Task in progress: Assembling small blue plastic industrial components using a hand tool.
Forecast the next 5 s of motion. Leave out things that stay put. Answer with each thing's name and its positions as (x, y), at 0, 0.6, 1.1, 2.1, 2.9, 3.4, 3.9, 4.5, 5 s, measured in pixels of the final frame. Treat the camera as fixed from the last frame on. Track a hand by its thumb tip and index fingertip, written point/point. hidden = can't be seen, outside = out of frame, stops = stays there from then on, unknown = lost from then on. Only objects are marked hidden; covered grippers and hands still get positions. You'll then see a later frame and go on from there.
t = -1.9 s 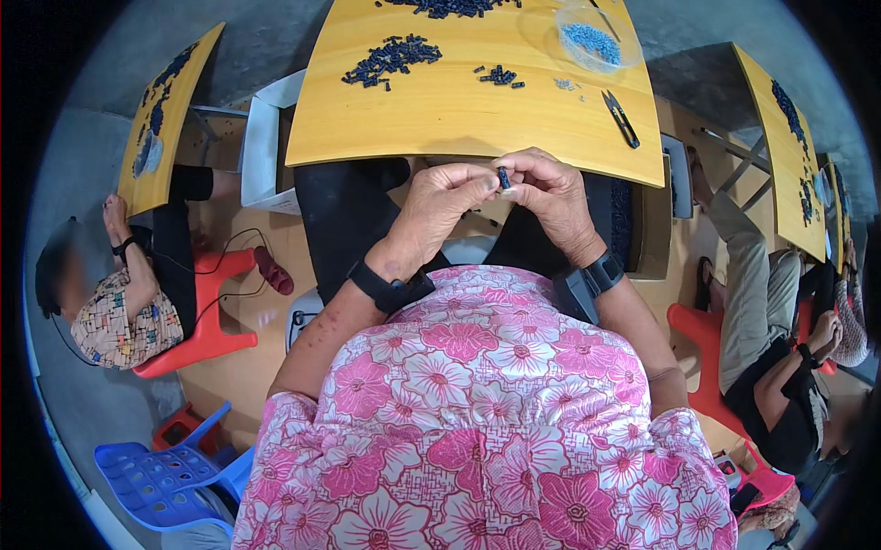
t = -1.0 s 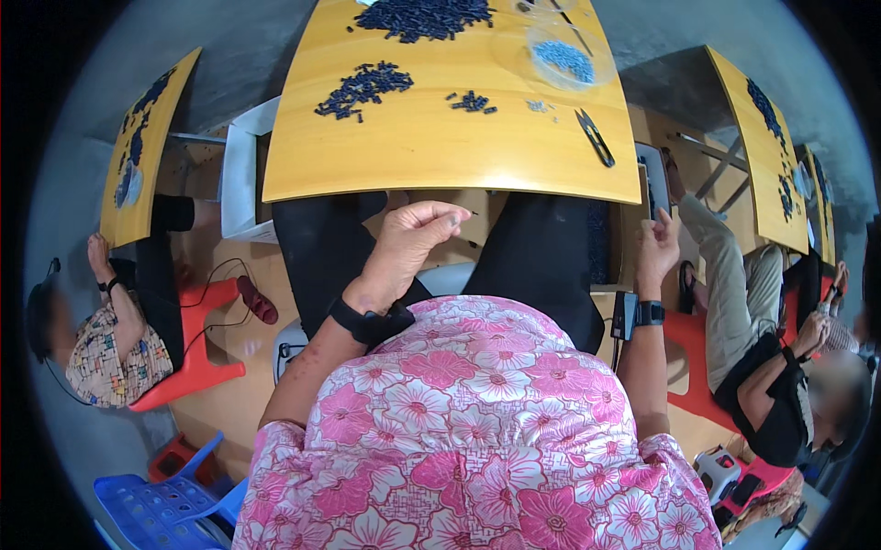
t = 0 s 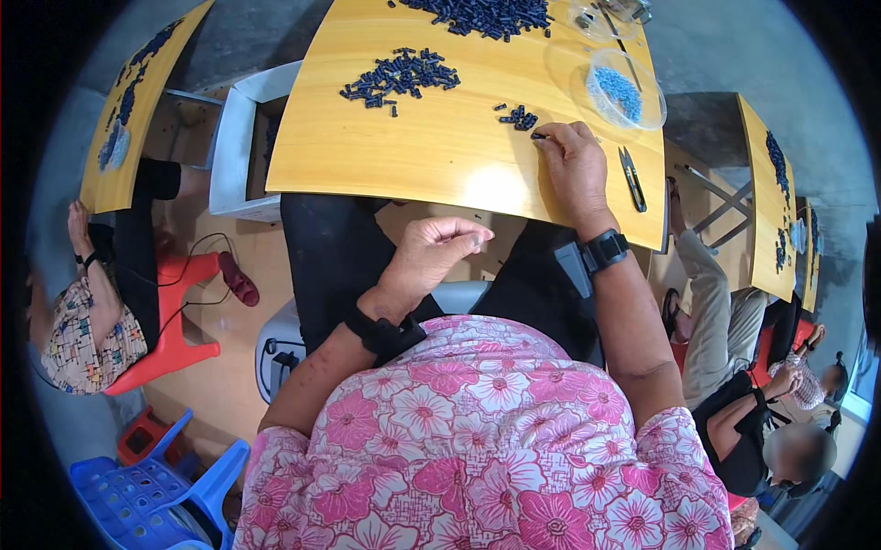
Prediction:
short dark blue plastic part: (538, 136) (519, 217) (518, 247) (506, 241) (504, 245) (503, 242) hidden hidden (501, 246)
left hand: (479, 240)/(488, 237) (493, 233)/(501, 227) (511, 245)/(517, 240) (489, 240)/(496, 237) (491, 251)/(495, 248) (491, 248)/(495, 245) unknown
right hand: (546, 144)/(546, 133) (526, 218)/(520, 209) (520, 242)/(517, 237) (510, 241)/(506, 233) (602, 159)/(606, 154) (605, 158)/(602, 149) (604, 159)/(600, 152) (600, 161)/(600, 157) (518, 233)/(519, 223)

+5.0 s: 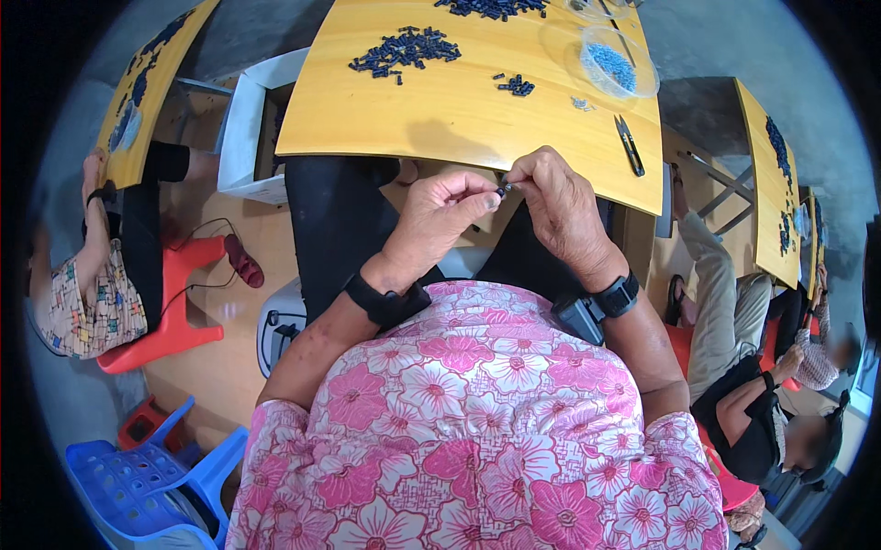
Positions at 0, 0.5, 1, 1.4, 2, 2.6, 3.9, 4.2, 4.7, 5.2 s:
short dark blue plastic part: (500, 192) (502, 198) (502, 200) (503, 202) (496, 193) (489, 191) (437, 154) (450, 163) (493, 188) (496, 188)
dark blue plastic sleeve: (399, 80) (399, 80) (399, 80) (399, 80) (399, 80) (399, 80) hidden (469, 124) (505, 176) (512, 188)
left hand: (492, 200)/(497, 199) (496, 206)/(499, 208) (501, 214)/(503, 218) (495, 206)/(499, 212) (488, 197)/(493, 202) (483, 200)/(485, 200) (433, 163)/(439, 160) (446, 172)/(451, 168) (484, 196)/(488, 193) unknown
right hand: (517, 187)/(517, 175) (521, 201)/(520, 188) (520, 214)/(518, 201) (512, 203)/(507, 197) (517, 200)/(503, 188) (511, 203)/(497, 190) (451, 113)/(446, 105) (478, 132)/(472, 120) (517, 177)/(507, 166) (525, 185)/(516, 173)

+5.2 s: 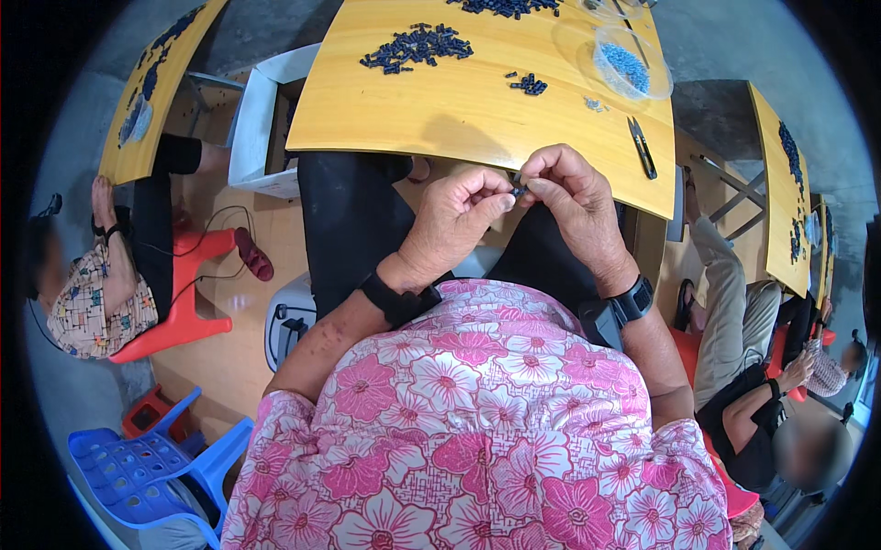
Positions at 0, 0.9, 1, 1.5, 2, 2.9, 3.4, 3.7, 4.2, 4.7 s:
dark blue plastic sleeve: (523, 188) (514, 183) (514, 182) (505, 186) (502, 189) (505, 185) (505, 194) (505, 194) (501, 199) hidden
right hand: (536, 185)/(527, 173) (533, 181)/(526, 171) (532, 181)/(524, 172) (536, 188)/(516, 171) (523, 192)/(511, 173) (526, 182)/(515, 163) (524, 185)/(512, 174) (525, 187)/(512, 174) (526, 187)/(512, 179) (520, 187)/(506, 179)

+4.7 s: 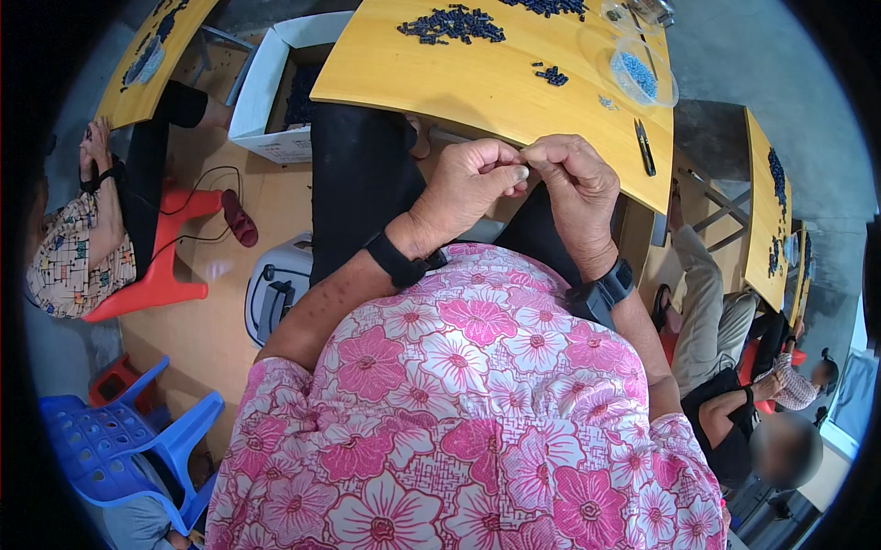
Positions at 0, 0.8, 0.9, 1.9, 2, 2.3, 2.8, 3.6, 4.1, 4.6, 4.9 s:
short dark blue plastic part: hidden hidden hidden (523, 166) (523, 166) (526, 167) (522, 166) (520, 164) (519, 163) (516, 144) (507, 120)
dark blue plastic sleeve: hidden hidden hidden (527, 161) (528, 161) (529, 161) (525, 162) (523, 162) (522, 162) (519, 143) (510, 118)
left hand: (521, 172)/(526, 171) (522, 169)/(528, 165) (521, 168)/(528, 165) (516, 172)/(523, 165) (515, 173)/(522, 166) (519, 170)/(525, 170) (517, 172)/(523, 172) (514, 169)/(520, 169) (513, 167)/(518, 165) (509, 148)/(512, 147) (498, 125)/(496, 119)
right hand: (539, 164)/(530, 155) (544, 162)/(536, 144) (544, 161)/(536, 143) (539, 162)/(532, 153) (539, 162)/(532, 153) (541, 162)/(534, 153) (535, 165)/(532, 156) (529, 168)/(526, 155) (533, 172)/(524, 149) (527, 153)/(520, 133) (520, 129)/(513, 111)

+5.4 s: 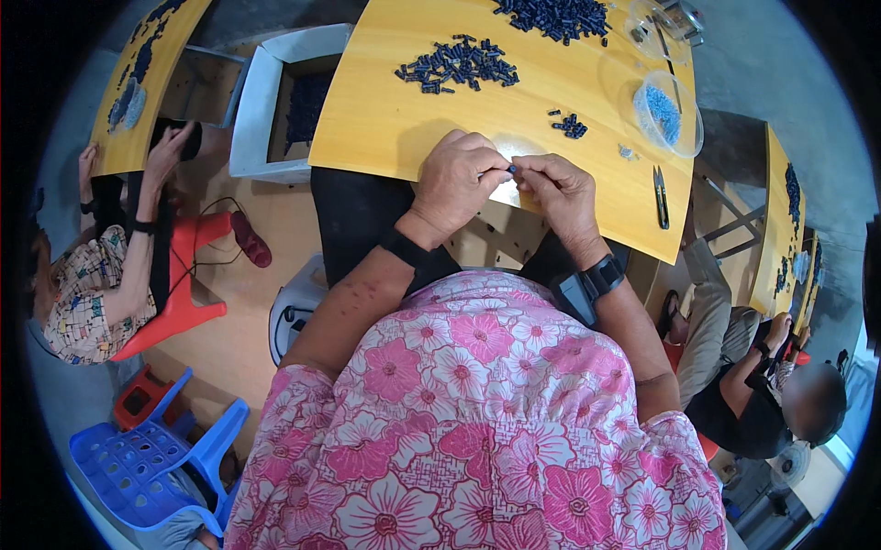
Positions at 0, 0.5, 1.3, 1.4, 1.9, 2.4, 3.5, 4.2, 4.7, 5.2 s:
left hand: (500, 173)/(499, 169) (501, 171)/(501, 166) (506, 176)/(506, 173) (504, 179)/(505, 175) (497, 176)/(498, 164) (499, 179)/(498, 160) (502, 180)/(499, 160) (511, 185)/(512, 187) (509, 174)/(508, 169) (510, 184)/(509, 177)
right hand: (526, 174)/(517, 163) (524, 175)/(517, 162) (535, 136)/(529, 114) (519, 115)/(514, 92) (470, 125)/(462, 108) (451, 139)/(454, 122) (452, 138)/(453, 127) (526, 182)/(514, 167) (542, 169)/(530, 154) (500, 115)/(487, 100)

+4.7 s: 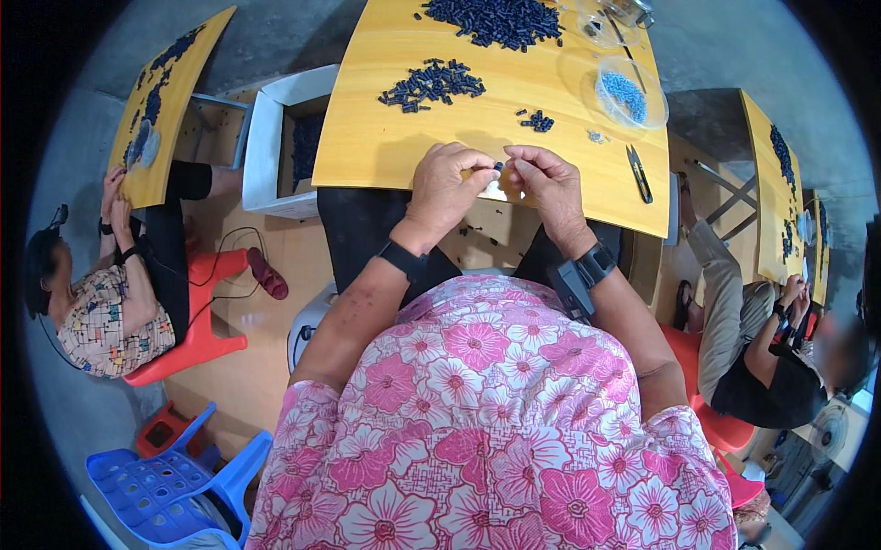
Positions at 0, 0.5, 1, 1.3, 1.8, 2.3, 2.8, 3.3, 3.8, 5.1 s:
short dark blue plastic part: (498, 168) hidden hidden hidden hidden (498, 174) (486, 163) (563, 175) (656, 229) (652, 225)
dark blue plastic sleeve: (498, 165) hidden hidden hidden hidden (499, 172) (486, 162) (566, 170) (660, 225) (657, 221)
left hand: (490, 173)/(488, 169) (493, 184)/(491, 178) (490, 185)/(489, 178) (490, 182)/(484, 171) (489, 181)/(482, 158) (489, 181)/(487, 173) (483, 171)/(487, 172) (489, 187)/(493, 175) (470, 188)/(475, 179) (469, 192)/(475, 183)
right hand: (519, 164)/(506, 152) (472, 121)/(459, 110) (453, 138)/(444, 134) (444, 144)/(440, 135) (437, 165)/(437, 143) (500, 118)/(476, 121) (495, 164)/(482, 154) (571, 172)/(562, 166) (663, 231)/(663, 218) (661, 230)/(660, 207)

